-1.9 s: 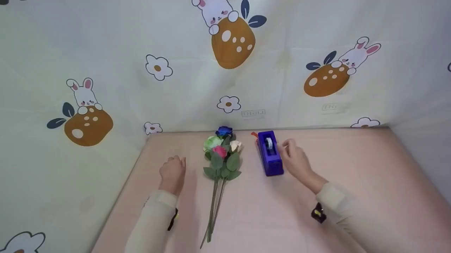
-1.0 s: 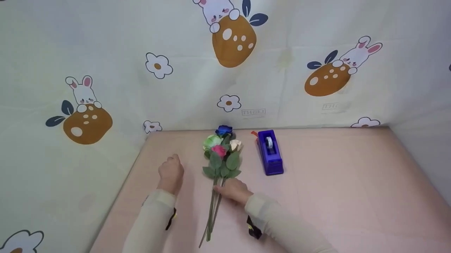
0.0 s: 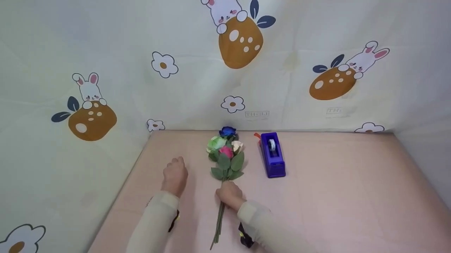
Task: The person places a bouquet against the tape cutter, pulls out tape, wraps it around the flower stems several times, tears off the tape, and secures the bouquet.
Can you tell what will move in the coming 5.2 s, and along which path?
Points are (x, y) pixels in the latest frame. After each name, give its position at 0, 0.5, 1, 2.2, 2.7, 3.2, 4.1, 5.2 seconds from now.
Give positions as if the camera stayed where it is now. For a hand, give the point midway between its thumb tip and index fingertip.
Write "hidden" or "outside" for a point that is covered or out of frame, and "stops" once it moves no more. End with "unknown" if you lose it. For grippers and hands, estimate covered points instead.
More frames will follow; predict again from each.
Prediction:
bouquet of artificial roses: (226, 165) (227, 159) (232, 157) (253, 188) (254, 187) (264, 182) stops
left hand: (178, 169) (172, 168) (160, 171) (171, 169) (173, 171) (186, 164) (270, 165) (266, 164)
right hand: (218, 196) (224, 185) (247, 186) (286, 193) (287, 195) (284, 185) (279, 163) (277, 155)

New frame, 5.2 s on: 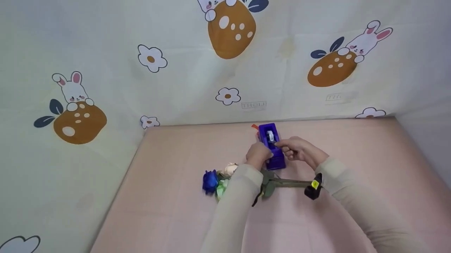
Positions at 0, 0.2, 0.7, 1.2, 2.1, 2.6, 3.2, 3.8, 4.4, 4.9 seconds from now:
bouquet of artificial roses: (266, 182) (266, 182) (266, 182) (266, 182) (266, 182) (267, 184) (266, 185) (267, 186) (268, 189) (253, 187)
left hand: (265, 157) (264, 156) (264, 157) (264, 158) (265, 158) (265, 158) (265, 159) (265, 159) (264, 156) (241, 137)
right hand: (277, 147) (277, 150) (299, 174) (299, 193) (293, 182) (286, 188) (287, 188) stops

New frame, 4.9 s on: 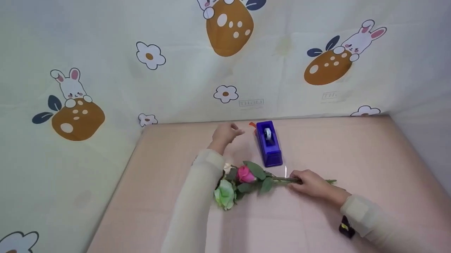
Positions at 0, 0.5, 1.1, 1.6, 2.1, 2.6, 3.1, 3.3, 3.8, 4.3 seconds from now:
bouquet of artificial roses: (250, 180) (247, 180) (243, 164) (239, 157) (233, 157) (231, 160) (229, 162) (229, 161) (234, 155) (237, 152)
left hand: (239, 134) (196, 141) (192, 154) unknown
right hand: (287, 186) (288, 184) (286, 177) (280, 172) (274, 173) (272, 176) (274, 175) (276, 178) stops

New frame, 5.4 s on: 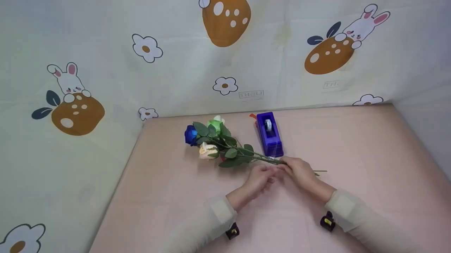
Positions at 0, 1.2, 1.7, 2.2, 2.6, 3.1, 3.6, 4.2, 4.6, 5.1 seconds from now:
bouquet of artificial roses: (231, 149) (245, 166) (238, 160) (243, 166) (244, 164) (228, 156) (227, 159) (229, 158) (228, 158) (227, 154)
left hand: (275, 170) (261, 162) (264, 161) (265, 163) (264, 164) (261, 162) (261, 160) (262, 161) (260, 157) (265, 157)
right hand: (276, 168) (277, 162) (281, 162) (279, 162) (280, 160) (280, 164) (276, 159) (276, 157) (275, 157) (278, 153)

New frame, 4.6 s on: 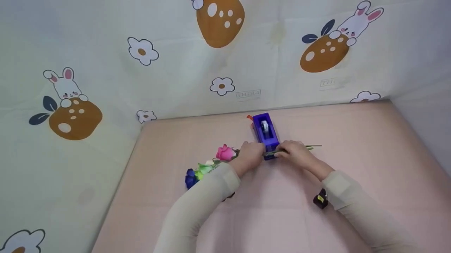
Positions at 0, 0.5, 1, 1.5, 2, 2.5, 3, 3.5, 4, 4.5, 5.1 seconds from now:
left hand: (258, 157) (263, 156) (265, 156) (266, 156) (264, 155) (267, 155) (265, 144) stops
right hand: (273, 156) (276, 152) (278, 151) (276, 154) (278, 155) (280, 155) (279, 155) (278, 157) (278, 159) (280, 166) (281, 169)

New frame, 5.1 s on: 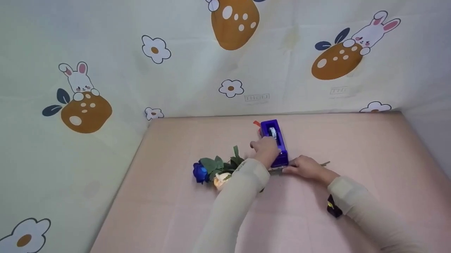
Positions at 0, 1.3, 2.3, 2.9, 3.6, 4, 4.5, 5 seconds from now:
bouquet of artificial roses: (231, 167) (242, 161) (240, 104) (241, 98) (251, 100) (248, 98) (250, 97) (256, 97)
left hand: (273, 149) (164, 150) (271, 143) (267, 139) (271, 143) (269, 142) (264, 136) (258, 136)
right hand: (286, 175) (287, 167) (276, 154) (267, 152) (265, 154) (260, 155) (257, 157) (256, 159)

